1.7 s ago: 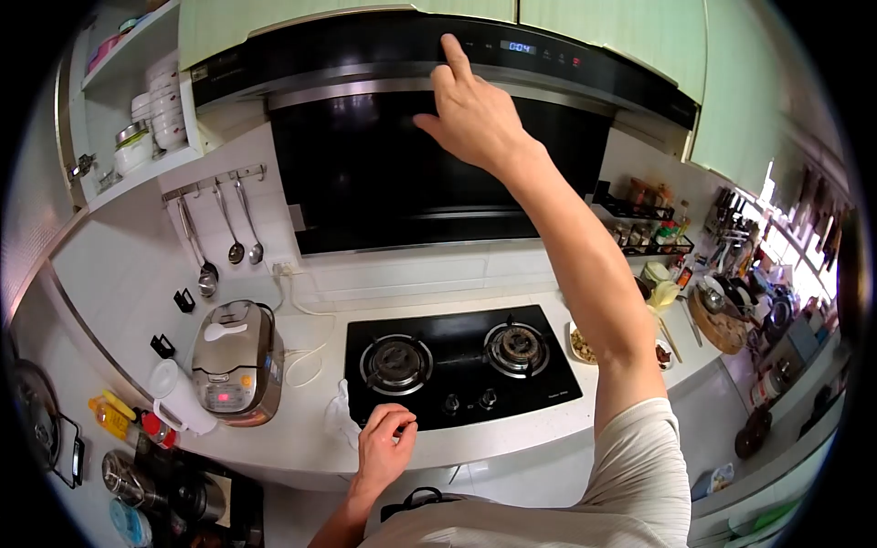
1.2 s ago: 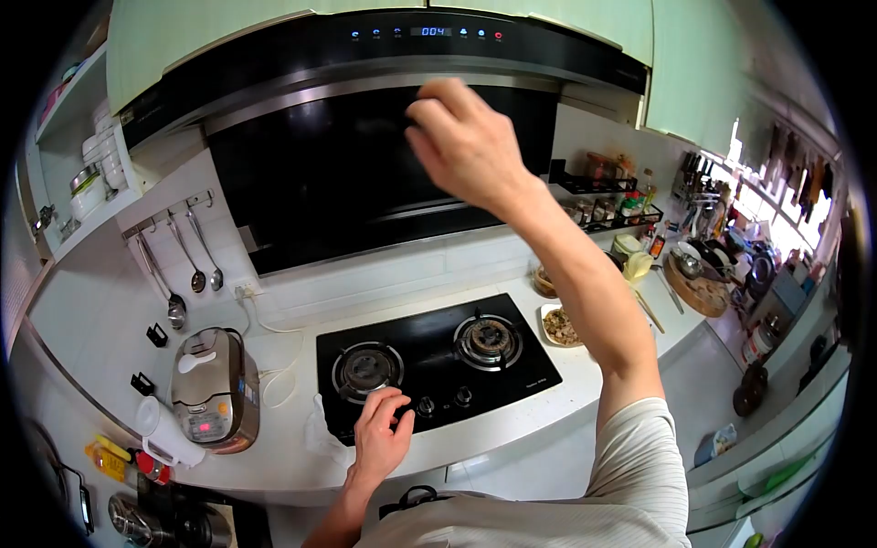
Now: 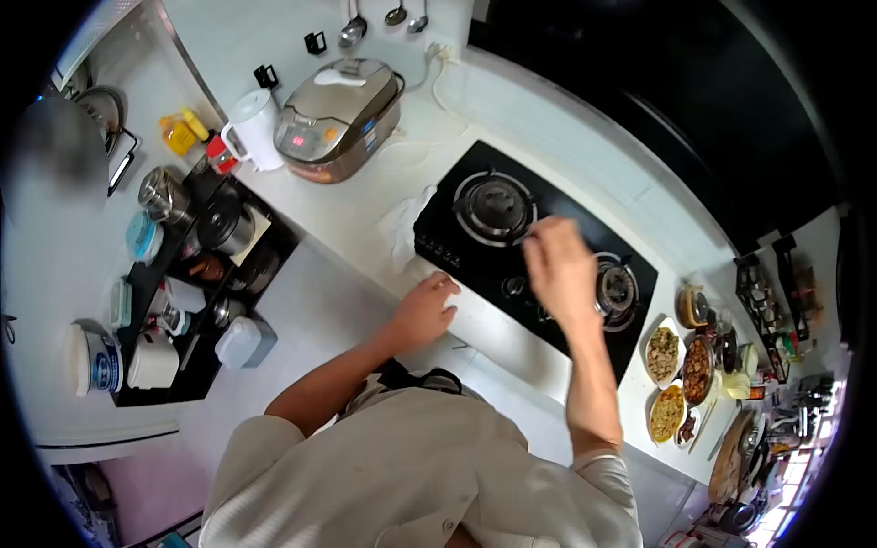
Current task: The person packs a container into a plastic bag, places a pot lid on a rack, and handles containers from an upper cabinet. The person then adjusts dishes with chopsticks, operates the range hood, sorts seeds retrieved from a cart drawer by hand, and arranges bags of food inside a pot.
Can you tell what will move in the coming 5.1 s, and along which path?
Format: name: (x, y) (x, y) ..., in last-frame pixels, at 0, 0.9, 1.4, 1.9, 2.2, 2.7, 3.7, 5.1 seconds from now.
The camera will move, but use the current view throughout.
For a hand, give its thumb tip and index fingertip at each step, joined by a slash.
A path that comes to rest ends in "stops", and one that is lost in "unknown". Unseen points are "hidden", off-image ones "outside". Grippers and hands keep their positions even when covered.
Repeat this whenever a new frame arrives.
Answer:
white cloth: (404, 226) (395, 252) (362, 264) (401, 221) (407, 215) (407, 215) hidden hidden
left hand: (452, 309)/(457, 294) (382, 249)/(388, 243) (359, 243)/(366, 233) (346, 251)/(335, 225) (321, 282)/(304, 263) (262, 350)/(248, 341) (175, 475)/(178, 477) outside
right hand: (534, 244)/(537, 230) (392, 273)/(402, 250) (362, 244)/(362, 236) (396, 224)/(404, 204) (376, 222)/(375, 205) (309, 346)/(302, 338) (179, 446)/(178, 445) outside

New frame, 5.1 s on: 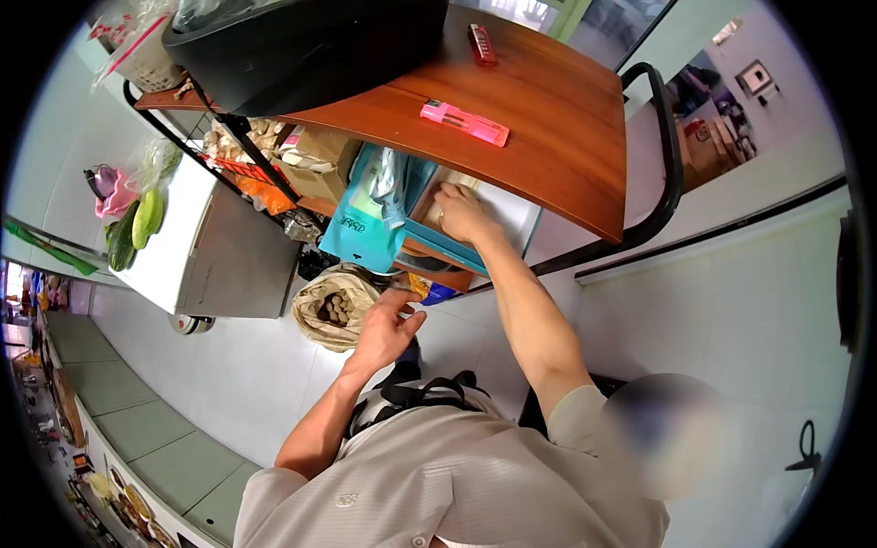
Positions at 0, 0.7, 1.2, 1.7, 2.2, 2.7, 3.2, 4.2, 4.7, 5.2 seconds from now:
small dark seeds: hidden hidden hidden hidden hidden hidden hidden (341, 301) (361, 323) (378, 320)
left hand: (422, 315)/(419, 299) (427, 304)/(423, 290) (426, 308)/(424, 294) (418, 279)/(428, 269) (407, 270)/(420, 244) (405, 278)/(420, 245) (366, 270)/(377, 268) (312, 277)/(346, 250) (292, 291)/(360, 241) (295, 311)/(382, 258)
right hand: (452, 210)/(441, 193) (445, 212)/(448, 201) (448, 203)/(445, 199) (448, 233)/(446, 230) (429, 255)/(422, 241) (498, 226)/(492, 218) (512, 208)/(513, 208) (370, 301)/(367, 294) (389, 318)/(380, 308) (376, 352)/(371, 343)

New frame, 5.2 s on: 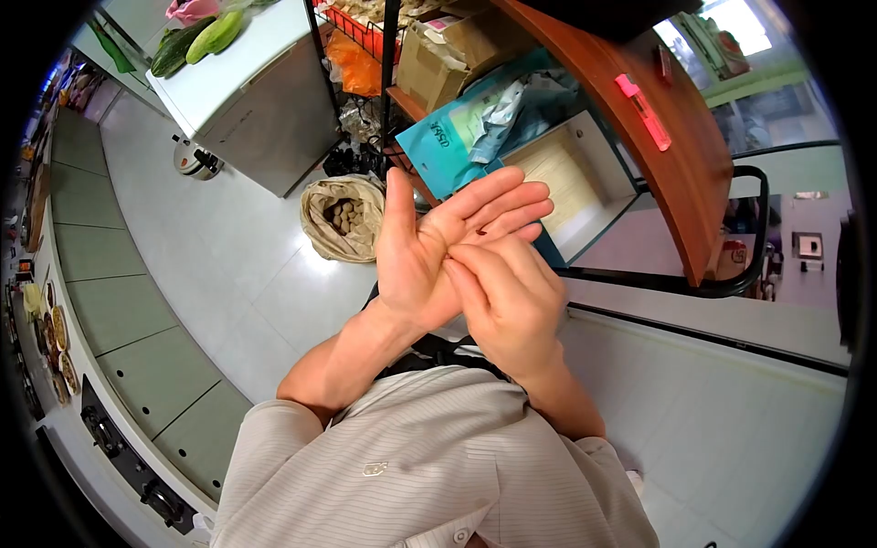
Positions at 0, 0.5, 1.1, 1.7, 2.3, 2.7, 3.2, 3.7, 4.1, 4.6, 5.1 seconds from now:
left hand: (383, 172)/(520, 172) (381, 169)/(510, 168) (408, 192)/(523, 194) (400, 256)/(435, 248) (276, 257)/(277, 256) (176, 222)/(181, 213) (127, 205)/(125, 195) (65, 195)/(63, 189) (60, 193)/(62, 190) (59, 163)/(61, 161) (63, 157)/(65, 155)
right hand: (454, 266)/(462, 251) (488, 260)/(491, 251) (491, 277)/(493, 267) (420, 304)/(421, 294) (265, 265)/(262, 259) (183, 245)/(184, 243) (142, 201)/(134, 212) (90, 200)/(88, 207) (99, 198)/(98, 205) (109, 96)/(112, 99) (115, 175)/(118, 178)

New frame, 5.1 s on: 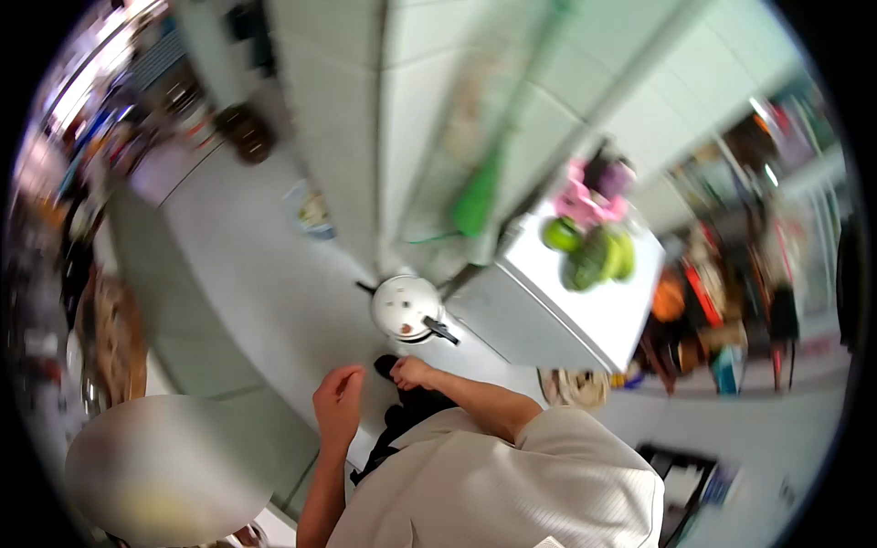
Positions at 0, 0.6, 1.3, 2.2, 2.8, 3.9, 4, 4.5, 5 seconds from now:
clear plastic bag of tan food: hidden hidden (797, 307) (797, 307) (797, 307) (793, 314) (789, 305) (801, 326) (800, 325)
left hand: (359, 376)/(362, 371) (502, 443)/(503, 441) (636, 446)/(634, 445) (686, 418)/(684, 415) (750, 404)/(752, 399) (792, 310)/(792, 302) (798, 305)/(797, 300) (803, 340)/(803, 337) (797, 353)/(799, 348)
right hand: (392, 371)/(391, 373) (491, 431)/(486, 433) (610, 443)/(604, 442) (657, 428)/(651, 427) (760, 401)/(763, 397) (807, 333)/(809, 326) (808, 328)/(814, 316) (802, 340)/(800, 338) (806, 330)/(804, 325)

